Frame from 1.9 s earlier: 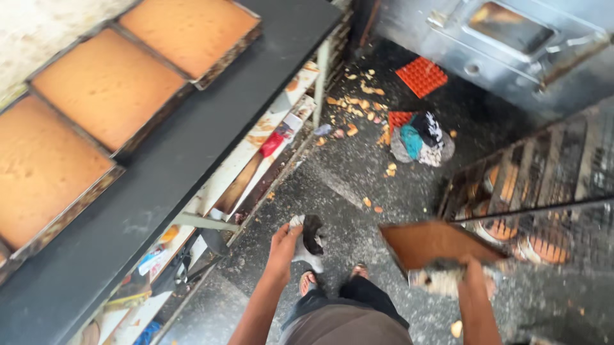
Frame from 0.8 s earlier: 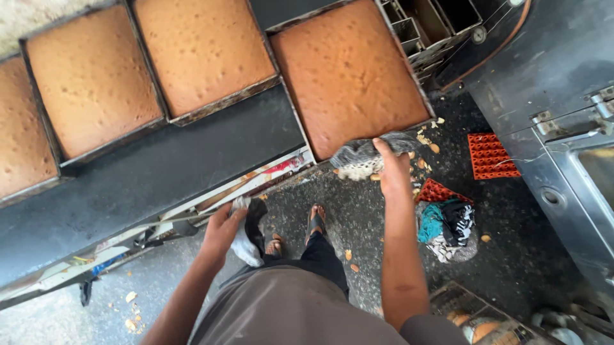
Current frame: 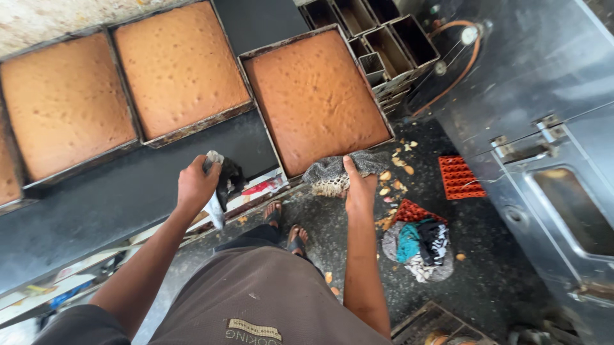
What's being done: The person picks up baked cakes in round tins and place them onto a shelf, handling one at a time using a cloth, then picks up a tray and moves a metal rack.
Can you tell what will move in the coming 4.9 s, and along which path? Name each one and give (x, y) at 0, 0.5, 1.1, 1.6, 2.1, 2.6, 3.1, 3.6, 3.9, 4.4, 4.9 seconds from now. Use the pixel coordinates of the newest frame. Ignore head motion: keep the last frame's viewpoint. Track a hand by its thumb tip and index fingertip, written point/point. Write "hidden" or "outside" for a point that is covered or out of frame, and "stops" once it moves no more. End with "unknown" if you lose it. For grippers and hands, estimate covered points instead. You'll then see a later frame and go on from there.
square tray of dark brown cake: (315, 101) (305, 92) (286, 27) (282, 23) (282, 23) (282, 23) hidden hidden hidden hidden hidden
grey and cream knitted cloth: (338, 173) (328, 154) (309, 96) (235, 147) (198, 128) (93, 202) outside outside outside outside outside
black and white rag: (223, 184) (214, 158) (206, 150) (204, 161) (184, 265) (94, 340) outside outside outside outside outside
left hand: (218, 164)/(210, 160) (214, 148)/(208, 150) (210, 146)/(204, 146) (208, 160)/(202, 165) (166, 258)/(167, 263) (79, 342)/(85, 343) outside outside outside outside outside
right hand: (347, 160)/(356, 154) (329, 141)/(339, 134) (304, 74)/(320, 67) (233, 122)/(233, 120) (194, 110)/(191, 113) (89, 183)/(83, 187) outside outside outside outside outside

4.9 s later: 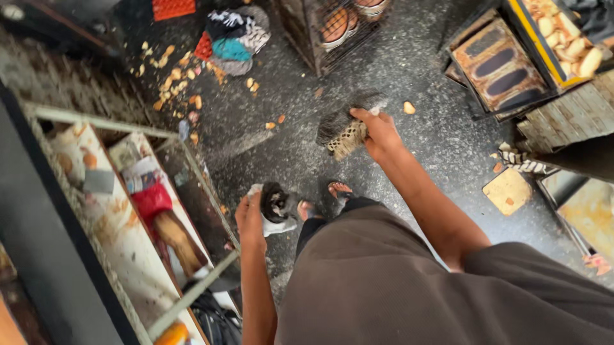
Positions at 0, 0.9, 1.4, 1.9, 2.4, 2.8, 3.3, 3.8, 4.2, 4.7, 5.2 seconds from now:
large round cake tin: (336, 26) (336, 26) (334, 24) (358, 59) (326, 150) (216, 310) outside outside outside outside outside
grey and cream knitted cloth: (347, 126) (361, 46) (347, 42) (370, 81) (356, 171) (269, 300) outside outside outside outside outside
black and white rag: (273, 207) (336, 91) (307, 145) (322, 121) (301, 214) outside outside outside outside outside outside
left hand: (256, 194)/(257, 192) (334, 79)/(326, 89) (302, 137)/(294, 142) (321, 114)/(316, 121) (289, 208)/(287, 209) outside outside outside outside outside outside
right hand: (356, 111)/(358, 110) (365, 37)/(366, 45) (345, 32)/(353, 42) (369, 74)/(374, 81) (351, 159)/(353, 158) (256, 287)/(261, 291) outside outside outside outside outside

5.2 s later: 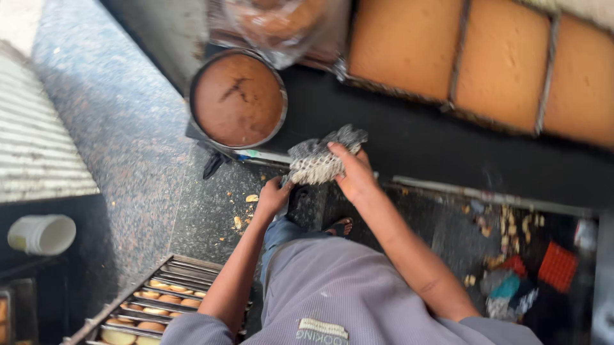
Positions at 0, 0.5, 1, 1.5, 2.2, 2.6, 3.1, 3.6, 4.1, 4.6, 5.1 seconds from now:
large round cake tin: hidden hidden hidden outside outside outside outside outside (498, 298) (451, 209) (375, 144)
grey and cream knitted cloth: (322, 157) (465, 269) outside outside outside outside outside outside (498, 330) (479, 232) (395, 181)
black and white rag: (292, 193) (374, 223) (441, 324) outside outside outside outside outside (416, 303) (372, 239) (322, 211)
left hand: (290, 182)/(282, 180) (386, 217)/(376, 214) (462, 329)/(452, 314) outside outside outside outside outside (425, 292)/(411, 289) (374, 231)/(362, 231) (319, 203)/(309, 204)
right hand: (331, 146)/(333, 140) (487, 275)/(485, 268) outside outside outside outside outside outside (501, 328)/(504, 324) (479, 230)/(481, 224) (397, 177)/(400, 164)

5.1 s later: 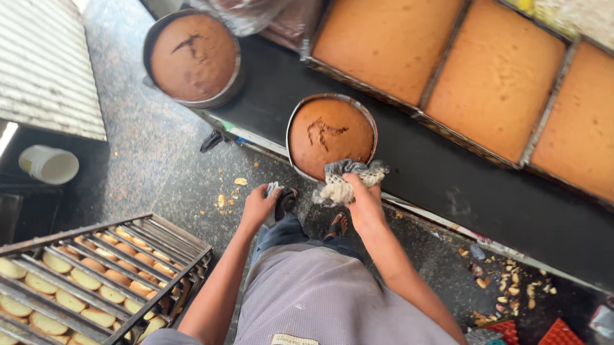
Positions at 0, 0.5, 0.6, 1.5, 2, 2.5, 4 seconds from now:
large round cake tin: (332, 138) (281, 99) stops
grey and cream knitted cloth: (347, 181) (294, 157) (307, 176) outside outside outside outside
black and white rag: (281, 198) (254, 198) (262, 201) outside outside outside outside
left hand: (278, 190)/(272, 189) (249, 188)/(245, 187) (259, 190)/(254, 187) outside outside outside outside
right hand: (348, 176)/(358, 166) (296, 149)/(299, 141) (313, 170)/(318, 160) outside outside outside outside

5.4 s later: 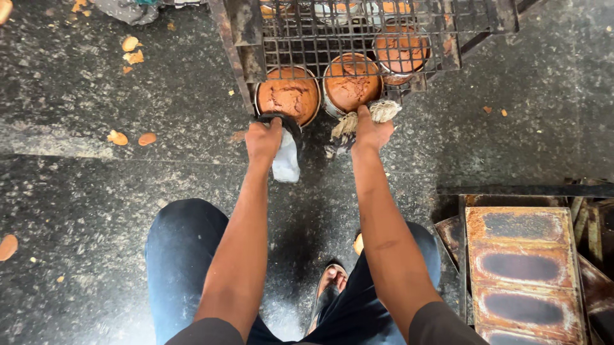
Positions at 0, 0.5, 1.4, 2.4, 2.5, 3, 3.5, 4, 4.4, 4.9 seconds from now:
small round cake tin: (288, 96) outside hidden hidden hidden hidden hidden hidden hidden hidden
small round cake tin: (352, 82) (335, 162) hidden hidden hidden hidden hidden hidden hidden hidden
grey and cream knitted cloth: (360, 123) (368, 191) hidden hidden hidden hidden outside (414, 164) (372, 102) (374, 83)
black and white rag: (284, 149) (80, 231) hidden hidden hidden hidden hidden (256, 113) (346, 110) (316, 117)
left hand: (278, 119)/(269, 133) (139, 207)/(131, 206) unknown
right hand: (361, 108)/(377, 110) (353, 183)/(382, 173) unknown

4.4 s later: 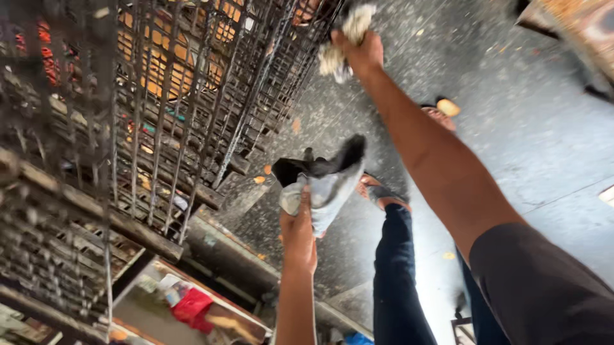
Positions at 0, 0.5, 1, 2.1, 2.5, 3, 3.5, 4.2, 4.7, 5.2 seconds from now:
small round cake tin: (305, 10) hidden hidden outside outside outside outside outside hidden hidden
grey and cream knitted cloth: (343, 43) (329, 25) hidden outside outside outside outside outside outside hidden
black and white rag: (321, 184) (316, 181) (328, 175) outside outside outside outside outside outside outside
left hand: (303, 196)/(313, 196) (315, 183)/(319, 188) (326, 178)/(326, 181) outside outside outside outside outside outside outside
right hand: (337, 41)/(351, 42) (331, 10)/(342, 9) unknown

